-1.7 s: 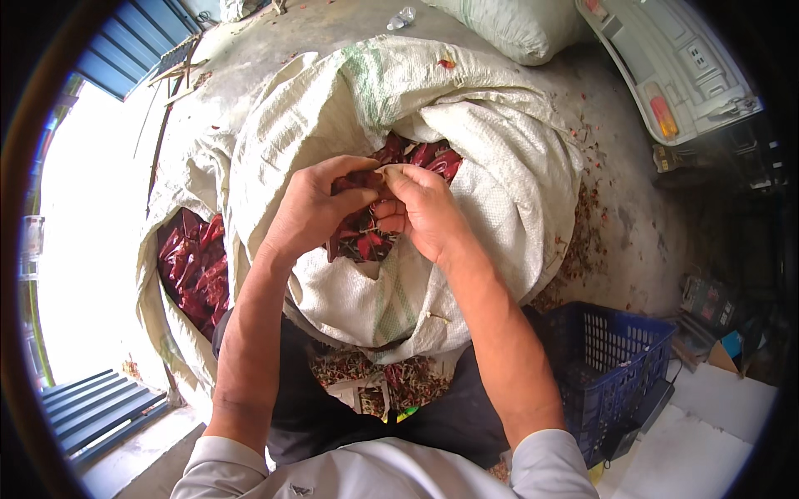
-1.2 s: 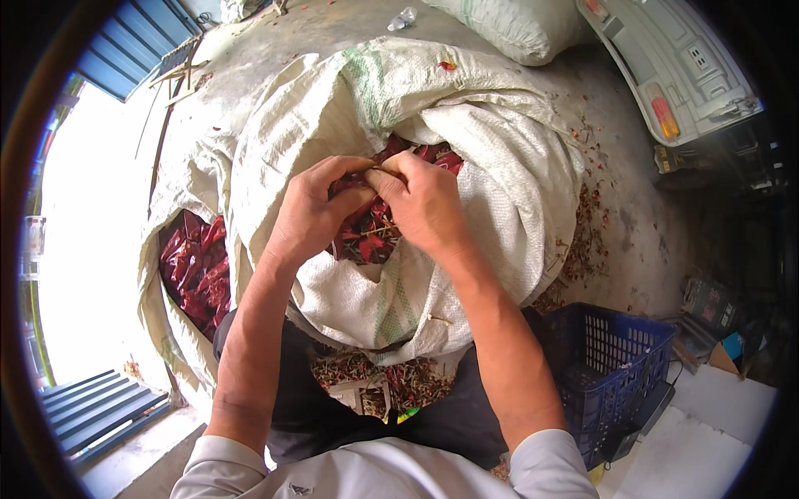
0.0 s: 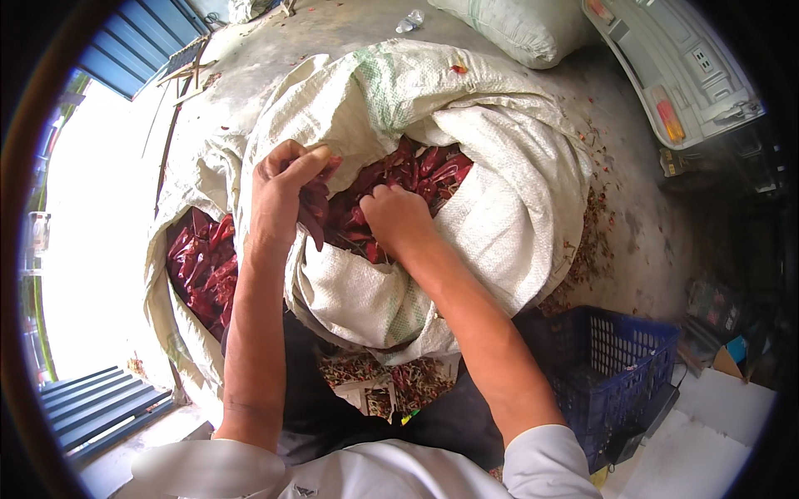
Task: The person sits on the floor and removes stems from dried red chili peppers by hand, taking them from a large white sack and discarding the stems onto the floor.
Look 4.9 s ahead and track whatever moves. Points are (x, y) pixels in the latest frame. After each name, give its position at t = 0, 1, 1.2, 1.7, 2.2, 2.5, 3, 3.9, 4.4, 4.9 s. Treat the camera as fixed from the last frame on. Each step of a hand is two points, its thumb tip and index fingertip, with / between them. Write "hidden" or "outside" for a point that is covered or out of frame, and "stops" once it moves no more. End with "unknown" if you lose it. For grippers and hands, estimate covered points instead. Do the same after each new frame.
bunch of dried red chili peppers: (313, 203) (362, 198) (358, 206) (356, 204) (320, 198) (322, 202) (325, 204) (355, 210) (353, 220) (368, 216)
left hand: (315, 150)/(315, 162) (365, 194)/(366, 174) (368, 192)/(369, 171) (365, 178)/(370, 174) (318, 156)/(324, 148) (331, 158)/(334, 154) (358, 188)/(359, 163) (356, 186)/(357, 171) (372, 173)/(380, 175) (375, 185)/(374, 177)
right hand: (372, 212)/(375, 210) (376, 178)/(391, 180) (375, 168)/(386, 174) (409, 141)/(399, 158) (398, 172)/(404, 172) (388, 215)/(394, 206) (404, 174)/(394, 171) (368, 172)/(377, 175) (380, 154)/(386, 160) (382, 155)/(389, 167)

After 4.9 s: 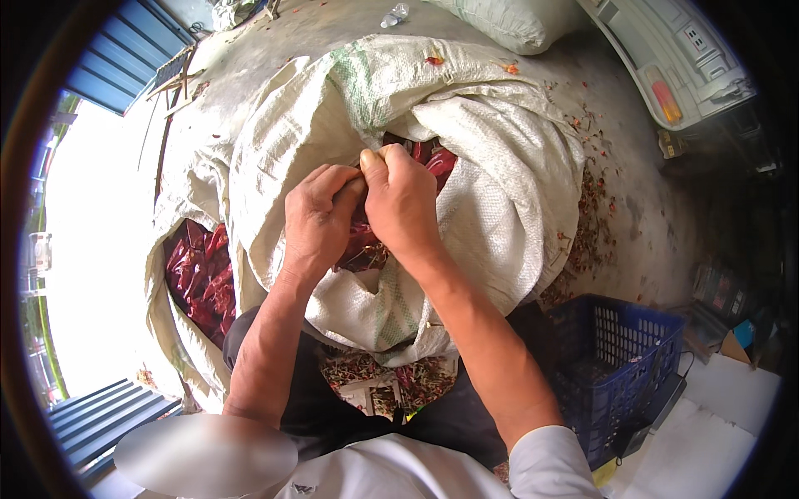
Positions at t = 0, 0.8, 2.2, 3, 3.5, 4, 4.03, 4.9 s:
bunch of dried red chili peppers: (356, 218) (346, 222) (324, 198) (346, 208) (355, 214) (301, 189) (300, 189) (338, 215)
left hand: (360, 186)/(359, 178) (349, 179)/(351, 175) (339, 188)/(338, 170) (355, 195)/(357, 181) (352, 184)/(355, 169) (296, 151)/(294, 139) (293, 150)/(292, 140) (367, 197)/(359, 171)
right hand: (366, 155)/(374, 167) (367, 151)/(366, 168) (349, 183)/(363, 179) (370, 158)/(368, 178) (454, 100)/(434, 106) (387, 216)/(388, 214) (388, 218)/(390, 216) (389, 134)/(378, 137)

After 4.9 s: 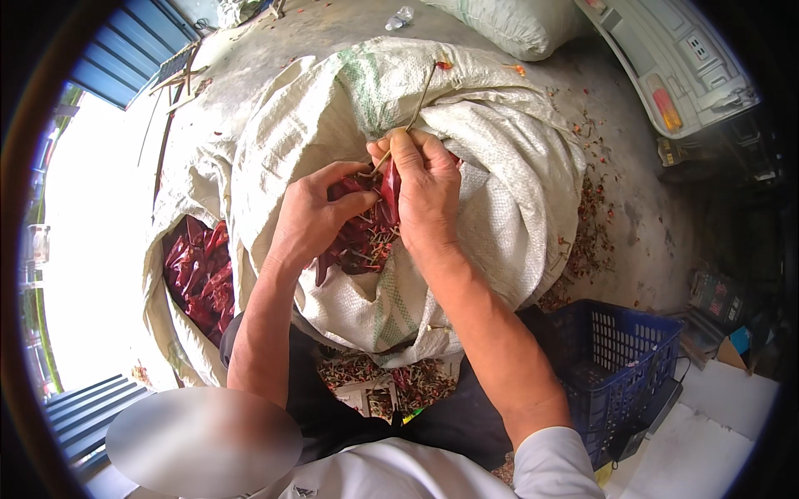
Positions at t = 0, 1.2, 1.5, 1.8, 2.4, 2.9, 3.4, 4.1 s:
bunch of dried red chili peppers: (342, 215) (334, 216) (352, 205) (341, 209) (357, 207) (285, 220) (214, 251) hidden
long chili stem: (418, 106) (381, 166) (429, 158) (385, 169) (406, 116) (547, 89) (555, 143) (539, 172)
left hand: (372, 198)/(364, 172) (354, 186)/(355, 166) (358, 198)/(356, 177) (365, 196)/(364, 179) (363, 202)/(358, 177) (270, 175)/(274, 163) (237, 258)/(237, 259) (239, 253)/(234, 249)
right hand: (396, 136)/(384, 138) (352, 167)/(368, 168) (357, 169)/(386, 171) (353, 168)/(379, 170) (357, 170)/(379, 188) (516, 101)/(486, 133) (467, 123)/(451, 127) (467, 133)/(454, 131)

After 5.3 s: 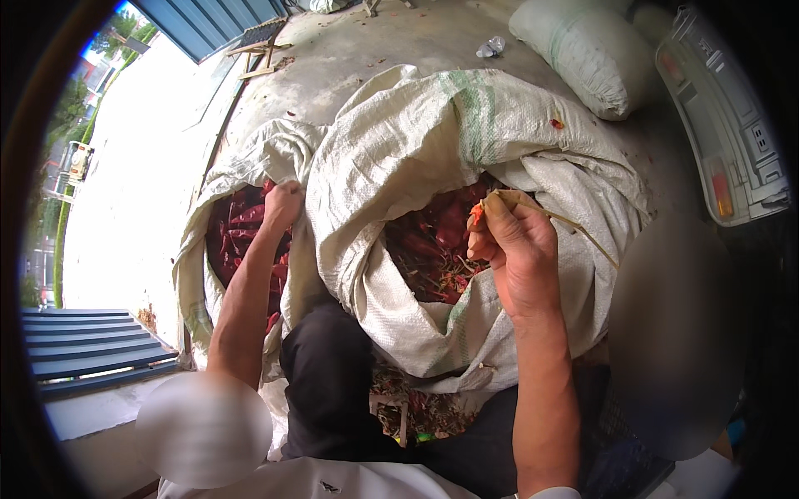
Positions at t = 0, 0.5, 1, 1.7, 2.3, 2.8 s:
long chili stem: (564, 221) (571, 221) (658, 272) hidden hidden hidden
dried red chili pepper: hidden hidden hidden (451, 198) (474, 195) (477, 193)
smaller white woven sack of chilies: (246, 247) (237, 211) (285, 240) stops
left hand: (296, 181)/(292, 185) (382, 82)/(381, 78) (461, 222)/(456, 200) (434, 189)/(438, 174) (477, 200)/(484, 190) (483, 204)/(481, 194)
right hand: (489, 199)/(479, 206) (519, 196)/(497, 205) (599, 202)/(572, 182) (456, 212)/(475, 216) (493, 189)/(482, 215) (492, 187)/(484, 227)

